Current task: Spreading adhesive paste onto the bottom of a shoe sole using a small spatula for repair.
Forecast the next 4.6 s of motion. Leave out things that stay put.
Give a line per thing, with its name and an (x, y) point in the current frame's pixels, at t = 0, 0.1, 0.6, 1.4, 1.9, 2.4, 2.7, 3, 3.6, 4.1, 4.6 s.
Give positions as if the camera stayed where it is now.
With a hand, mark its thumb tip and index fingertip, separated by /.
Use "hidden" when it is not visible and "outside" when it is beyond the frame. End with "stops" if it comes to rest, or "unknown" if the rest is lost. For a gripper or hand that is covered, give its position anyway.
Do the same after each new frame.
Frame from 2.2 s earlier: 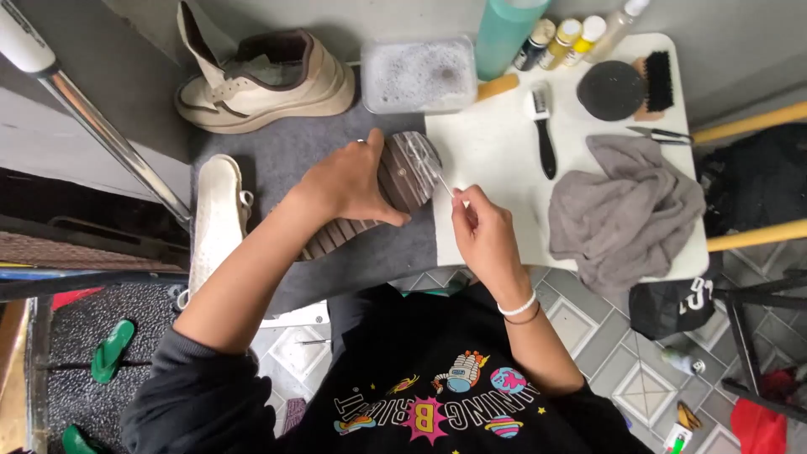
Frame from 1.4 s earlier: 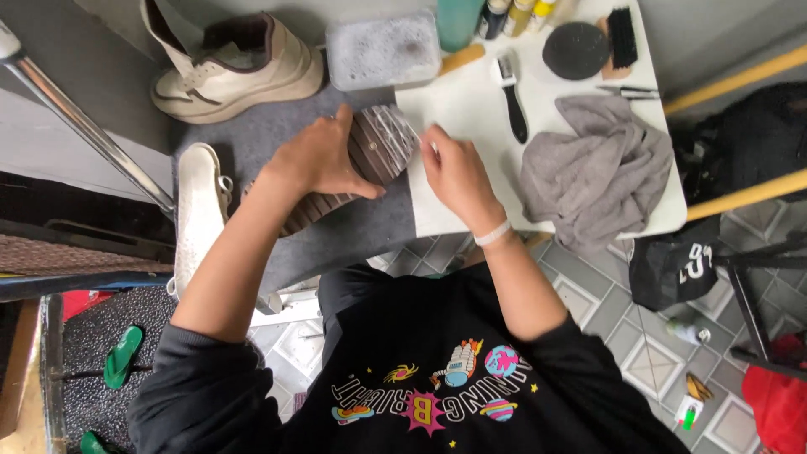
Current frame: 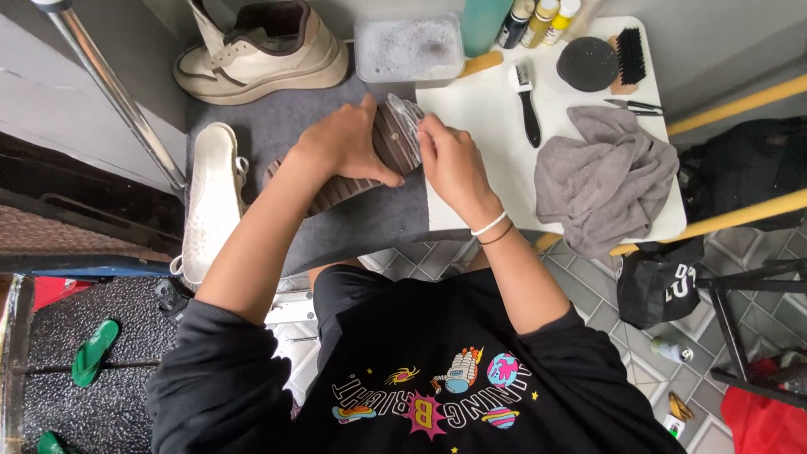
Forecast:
small white applicator brush: (412, 122) (415, 129) (426, 142) (409, 137) (418, 155) (419, 155) (407, 128) (424, 166) (424, 167) (412, 122) (409, 117)
left hand: (402, 192)/(366, 106) (404, 192)/(366, 107) (403, 192)/(367, 106) (405, 190)/(366, 108) (405, 193)/(365, 108) (402, 191)/(364, 113) (404, 194)/(365, 117) (403, 193)/(366, 119) (402, 189)/(364, 122) (403, 193)/(365, 122) (404, 194)/(364, 116)
right hand: (424, 135)/(421, 140) (424, 144)/(423, 151) (434, 168)/(430, 173) (419, 160)/(418, 155) (431, 179)/(427, 174) (431, 179)/(428, 171) (418, 150)/(415, 145) (437, 192)/(434, 183) (436, 191)/(433, 184) (422, 140)/(414, 141) (421, 135)/(416, 140)

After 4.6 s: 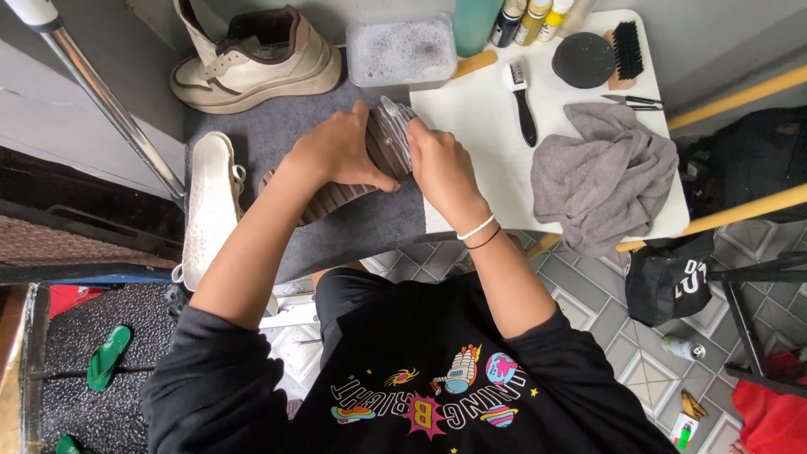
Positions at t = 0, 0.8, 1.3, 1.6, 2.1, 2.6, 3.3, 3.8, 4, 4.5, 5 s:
small white applicator brush: (402, 121) (420, 141) (424, 140) (439, 146) (443, 147) (435, 131) (431, 132) (423, 125) (430, 145) stops
right hand: (415, 139)/(410, 144) (431, 158)/(425, 155) (437, 156)/(430, 161) (452, 161)/(448, 165) (456, 161)/(453, 164) (446, 148)/(442, 149) (443, 147)/(439, 149) (434, 140)/(431, 139) (444, 163)/(441, 167) (440, 167)/(439, 172) (432, 164)/(427, 167)

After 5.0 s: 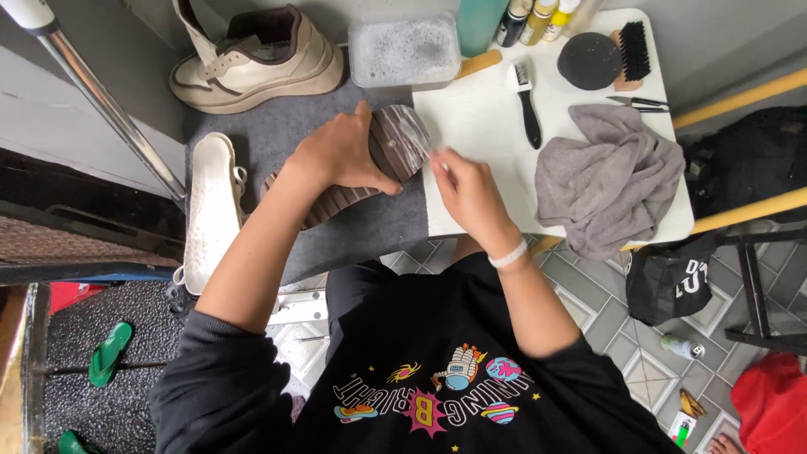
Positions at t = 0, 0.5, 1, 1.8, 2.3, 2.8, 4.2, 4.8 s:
small white applicator brush: (427, 150) (412, 139) (414, 134) (427, 158) (424, 159) (424, 153) (422, 172) (425, 173)
right hand: (435, 167)/(430, 169) (423, 158)/(417, 157) (426, 154)/(422, 155) (437, 175)/(432, 177) (439, 178)/(436, 184) (436, 171)/(431, 175) (429, 189)/(430, 192) (439, 192)/(437, 197)

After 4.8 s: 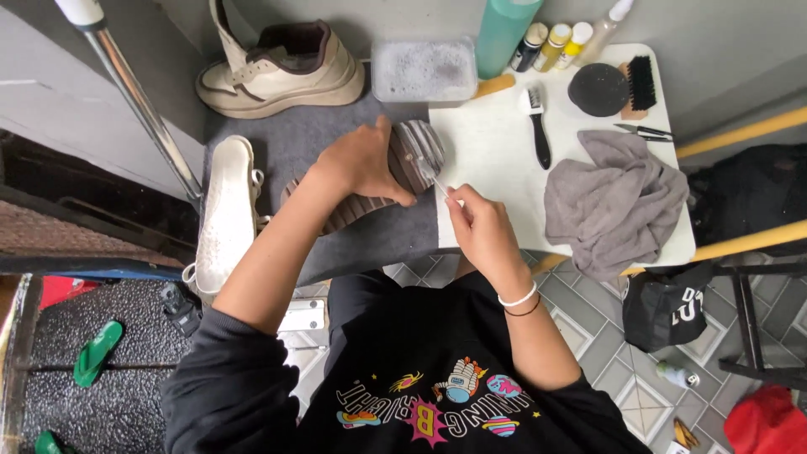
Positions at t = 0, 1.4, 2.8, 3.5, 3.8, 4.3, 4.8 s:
small white applicator brush: (440, 185) (431, 147) (445, 165) (437, 143) (461, 146) (446, 147) (457, 166)
right hand: (453, 204)/(450, 208) (439, 163)/(436, 168) (457, 183)/(451, 189) (446, 163)/(443, 165) (475, 162)/(471, 162) (456, 164)/(453, 166) (463, 181)/(459, 181)

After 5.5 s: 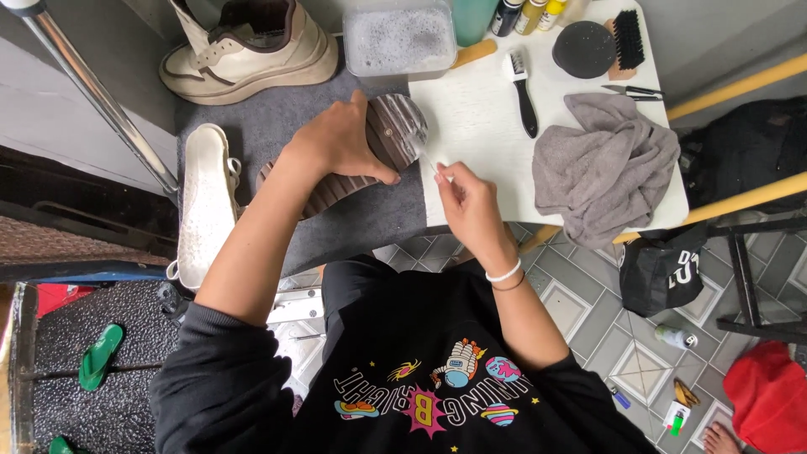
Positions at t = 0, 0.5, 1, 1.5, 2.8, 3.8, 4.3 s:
small white applicator brush: (431, 159) (421, 136) (423, 128) (416, 117) (410, 125) (416, 143) (421, 149)
left hand: (394, 191)/(358, 124) (395, 188)/(357, 119) (399, 192)/(357, 122) (402, 194)/(356, 118) (404, 193)/(355, 104) stops
right hand: (442, 179)/(435, 183) (432, 158)/(428, 161) (437, 146)/(430, 151) (429, 137)/(424, 141) (422, 140)/(417, 145) (424, 157)/(417, 158) (429, 164)/(423, 163)

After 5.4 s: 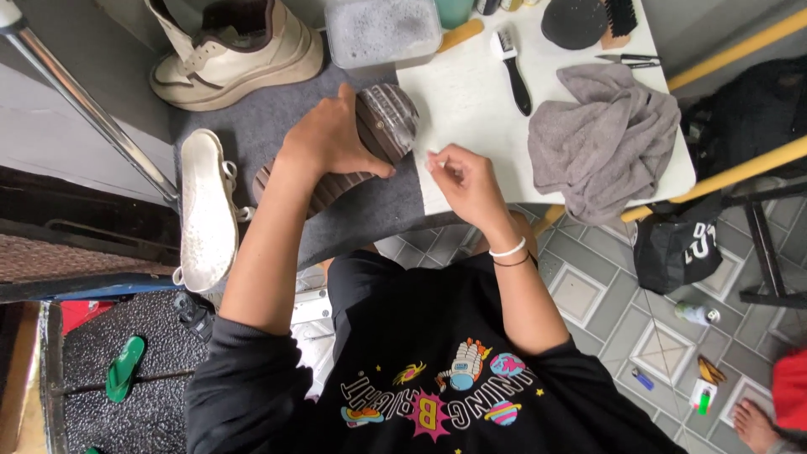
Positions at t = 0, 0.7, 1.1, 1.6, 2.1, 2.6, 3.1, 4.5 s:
small white applicator brush: (421, 148) (431, 141) (419, 146) (417, 138) (414, 128) (410, 121) (401, 116) (407, 106)
right hand: (430, 166)/(427, 167) (440, 159)/(435, 158) (429, 165)/(426, 163) (424, 154)/(427, 159) (426, 146)/(425, 148) (419, 137)/(415, 138) (410, 131)/(406, 135) (417, 126)/(416, 125)

